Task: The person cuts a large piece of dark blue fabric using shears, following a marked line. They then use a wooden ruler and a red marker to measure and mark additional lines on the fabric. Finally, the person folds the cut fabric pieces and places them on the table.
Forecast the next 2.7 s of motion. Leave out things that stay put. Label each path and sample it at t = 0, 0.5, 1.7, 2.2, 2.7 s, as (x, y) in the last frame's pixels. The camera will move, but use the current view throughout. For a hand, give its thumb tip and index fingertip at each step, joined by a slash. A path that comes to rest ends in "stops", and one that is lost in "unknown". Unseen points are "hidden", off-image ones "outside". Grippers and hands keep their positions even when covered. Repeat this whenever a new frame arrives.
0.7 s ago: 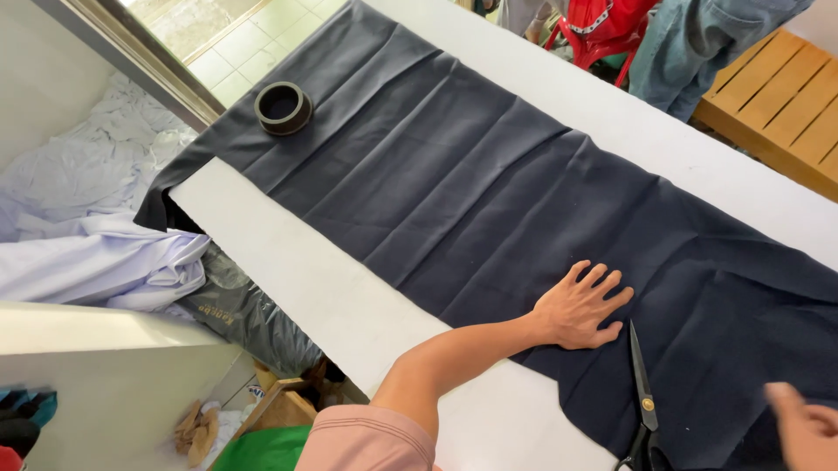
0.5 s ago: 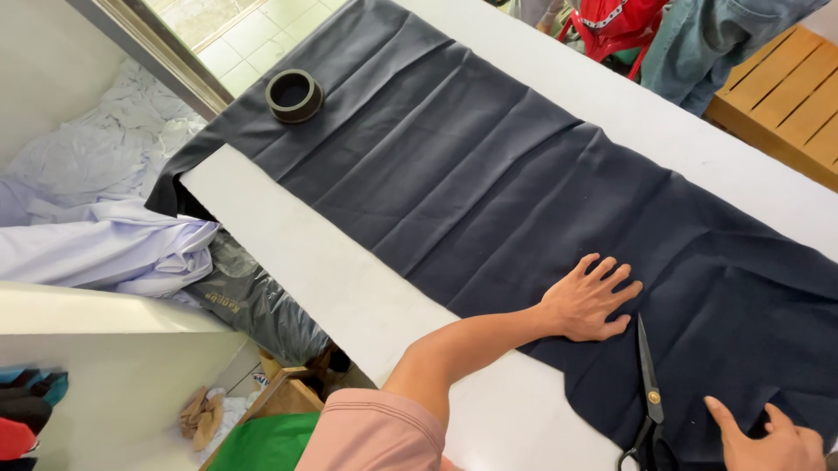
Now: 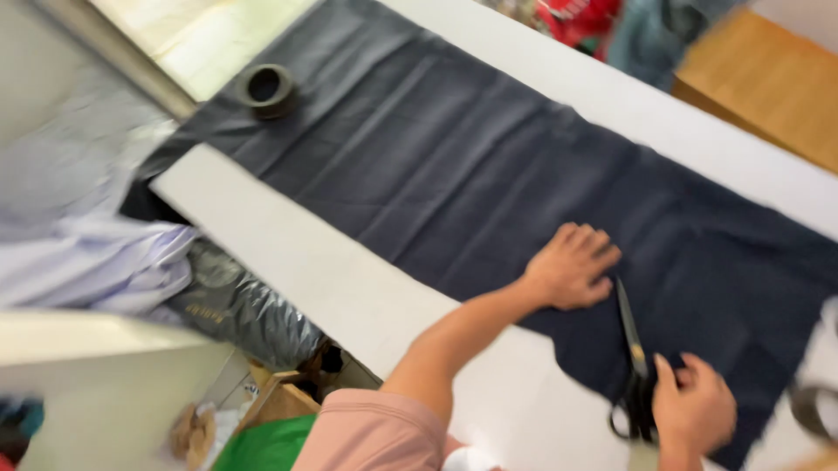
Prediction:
black-handled tailor's shears: (636, 356) (631, 347) outside outside hidden
left hand: (610, 284)/(615, 254) (610, 277)/(620, 246) (613, 279)/(620, 247) (605, 286)/(613, 253) (381, 162)/(359, 147)
right hand: (662, 359)/(685, 356) (616, 363)/(646, 368) outside (722, 298)/(775, 297) (731, 293)/(764, 298)

